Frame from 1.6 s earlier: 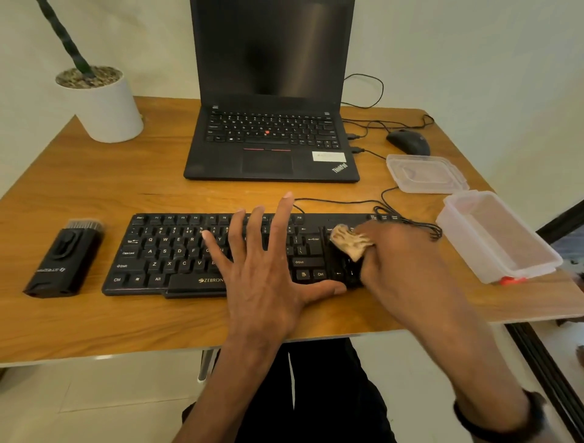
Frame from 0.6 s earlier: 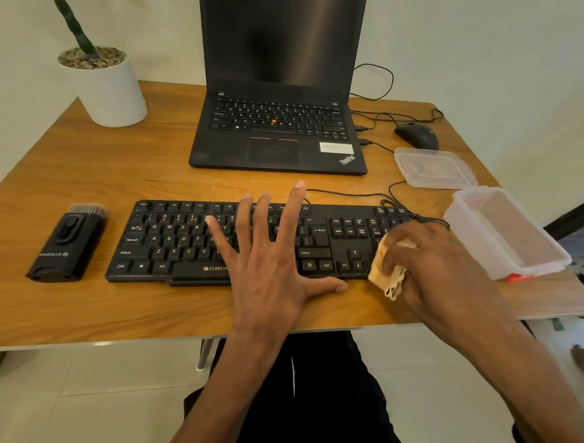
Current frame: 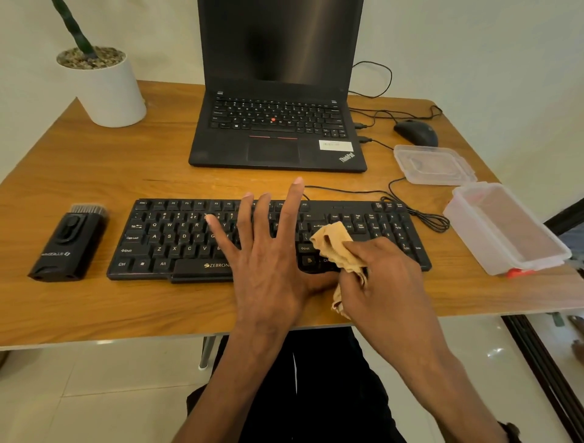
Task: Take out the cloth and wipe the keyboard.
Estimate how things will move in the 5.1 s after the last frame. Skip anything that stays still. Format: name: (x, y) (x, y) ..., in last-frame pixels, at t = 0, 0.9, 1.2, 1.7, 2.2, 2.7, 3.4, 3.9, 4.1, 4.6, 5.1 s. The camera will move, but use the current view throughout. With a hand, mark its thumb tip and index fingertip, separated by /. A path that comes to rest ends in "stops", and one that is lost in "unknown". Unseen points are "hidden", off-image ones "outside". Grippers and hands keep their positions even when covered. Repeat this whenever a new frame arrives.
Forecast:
beige cleaning cloth: (339, 253) (335, 183) (332, 192) (332, 191) (259, 199) (247, 171) (175, 196) (163, 209) (214, 212) (198, 235) (176, 265)
black external keyboard: (268, 238) (271, 237) (269, 239) (269, 236) (268, 236) (266, 237) (266, 237) (272, 237) (284, 236) stops
left hand: (348, 276)/(293, 177) (344, 284)/(270, 176) (220, 289)/(129, 189) (216, 288)/(121, 177) (215, 288)/(100, 174) (212, 286)/(94, 174) (211, 285)/(91, 179) (211, 284)/(89, 183) (208, 283)/(133, 211) (195, 285)/(131, 223) (188, 281)/(133, 227)
right hand: (343, 266)/(336, 236) (348, 195)/(339, 180) (347, 189)/(329, 184) (328, 201)/(331, 152) (262, 204)/(265, 193) (236, 178)/(236, 163) (183, 200)/(167, 185) (163, 217)/(137, 205) (222, 222)/(190, 209) (240, 220)/(228, 188) (174, 273)/(139, 244)

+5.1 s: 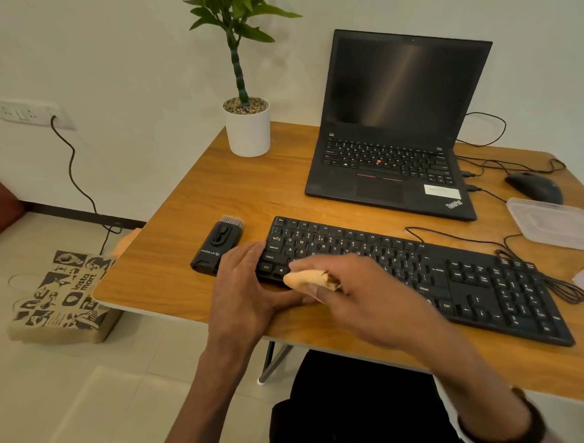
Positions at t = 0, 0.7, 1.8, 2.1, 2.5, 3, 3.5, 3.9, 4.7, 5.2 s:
beige cleaning cloth: (310, 280) (290, 262) (278, 277) (297, 239) (291, 264) (368, 275) (358, 275) (437, 291) (420, 274) (320, 237)
left hand: (313, 296)/(265, 241) (299, 294)/(261, 241) (284, 288)/(253, 241) (309, 292)/(269, 239) (308, 290)/(269, 238) (307, 293)/(267, 235) (311, 294)/(268, 238) stops
right hand: (308, 287)/(284, 257) (297, 284)/(268, 239) (292, 288)/(261, 282) (310, 235)/(287, 240) (312, 275)/(286, 276) (393, 291)/(365, 293) (373, 312)/(347, 296) (461, 320)/(429, 311) (447, 312)/(418, 295) (353, 253)/(313, 231)

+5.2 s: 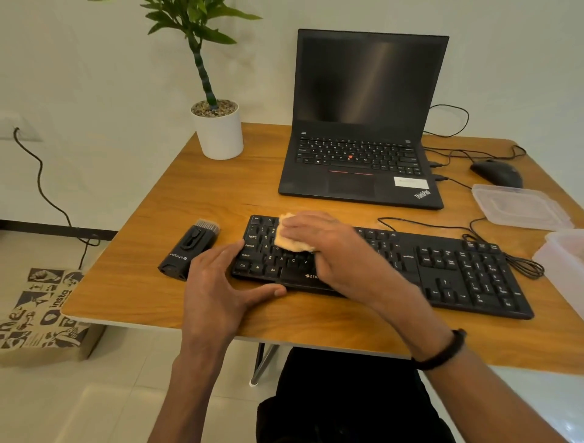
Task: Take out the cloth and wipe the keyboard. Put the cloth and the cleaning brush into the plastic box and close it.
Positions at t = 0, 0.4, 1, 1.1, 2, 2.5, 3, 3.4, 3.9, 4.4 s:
beige cleaning cloth: (291, 235) (340, 252) (278, 225) (279, 230) (253, 239) (376, 250) (373, 288) (258, 254) (200, 192) (207, 207)
left hand: (284, 292)/(241, 241) (285, 291)/(240, 240) (286, 290)/(239, 238) (285, 289)/(240, 237) (261, 282)/(243, 247) (286, 291)/(238, 240) (287, 290)/(240, 243) (230, 252)/(229, 236) (179, 183)/(169, 174) (186, 201)/(187, 191)
right hand: (325, 248)/(284, 229) (369, 259)/(333, 254) (299, 235)/(272, 209) (293, 248)/(273, 218) (258, 268)/(240, 227) (406, 276)/(373, 249) (388, 295)/(365, 271) (265, 258)/(261, 234) (216, 202)/(224, 185) (230, 201)/(226, 192)

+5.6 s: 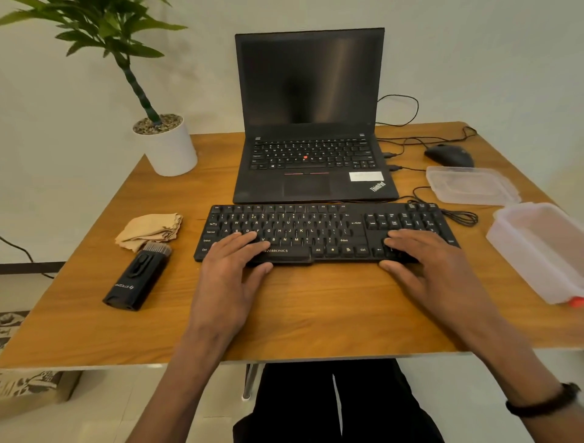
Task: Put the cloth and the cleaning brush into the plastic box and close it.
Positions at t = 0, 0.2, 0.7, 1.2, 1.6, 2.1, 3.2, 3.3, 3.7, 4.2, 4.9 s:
beige cleaning cloth: (150, 230) (150, 230) (150, 230) (150, 230) (150, 230) (150, 230) (150, 230) (150, 230) (151, 228) (152, 203) (339, 252)
clear plastic box with red latches: (542, 251) (542, 251) (542, 251) (542, 251) (568, 249) (425, 262) (332, 292) stops
left hand: (270, 267)/(265, 238) (271, 259)/(265, 232) (333, 251)/(324, 221) (502, 209)/(491, 192) (512, 203)/(511, 197) (362, 269)/(366, 249) (184, 255)/(184, 244) (147, 233)/(145, 228) (141, 216)/(122, 227) (137, 198)/(133, 196) (319, 254)/(301, 231)
right hand: (386, 268)/(387, 241) (384, 260)/(386, 234) (410, 254)/(414, 229) outside outside (476, 259)/(486, 226) (277, 233)/(292, 204) (229, 231)/(241, 204) (158, 216)/(170, 210) (166, 203)/(167, 190) (349, 249)/(341, 222)

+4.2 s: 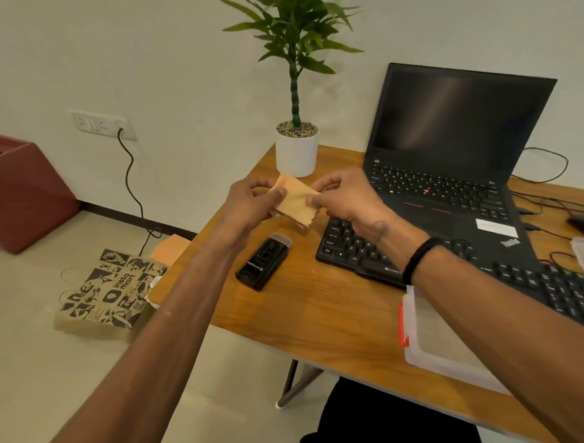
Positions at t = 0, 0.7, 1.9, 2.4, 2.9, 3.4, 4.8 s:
beige cleaning cloth: (295, 200) (495, 301) (460, 345) stops
black cleaning brush: (264, 261) (264, 261) (264, 261) (264, 257) (290, 234) (505, 264) (473, 330)
left hand: (284, 192)/(278, 189) (478, 301)/(453, 270) (418, 267)/(404, 253) (270, 262)/(244, 249) (312, 254)/(277, 234) (480, 241)/(481, 216) (476, 330)/(447, 318)
right hand: (307, 203)/(310, 192) (513, 306)/(508, 275) (427, 298)/(422, 286) (286, 250)/(294, 255) (289, 222)/(298, 217) (538, 242)/(511, 227) (471, 351)/(459, 302)

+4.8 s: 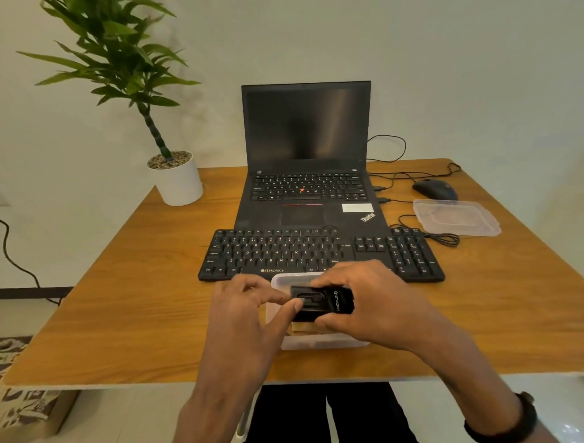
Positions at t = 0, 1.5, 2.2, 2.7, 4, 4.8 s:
clear plastic lid: (456, 217) (449, 220) (392, 184) (333, 243) (328, 298) (327, 304)
left hand: (302, 304)/(295, 300) (420, 202)/(409, 209) (352, 190)/(354, 180) (275, 264)/(274, 253) (275, 309)/(271, 299) (277, 321)/(266, 303)
right hand: (313, 322)/(306, 283) (490, 217)/(501, 213) (451, 180)/(452, 174) (384, 254)/(382, 237) (387, 312)/(380, 302) (377, 310)/(367, 300)

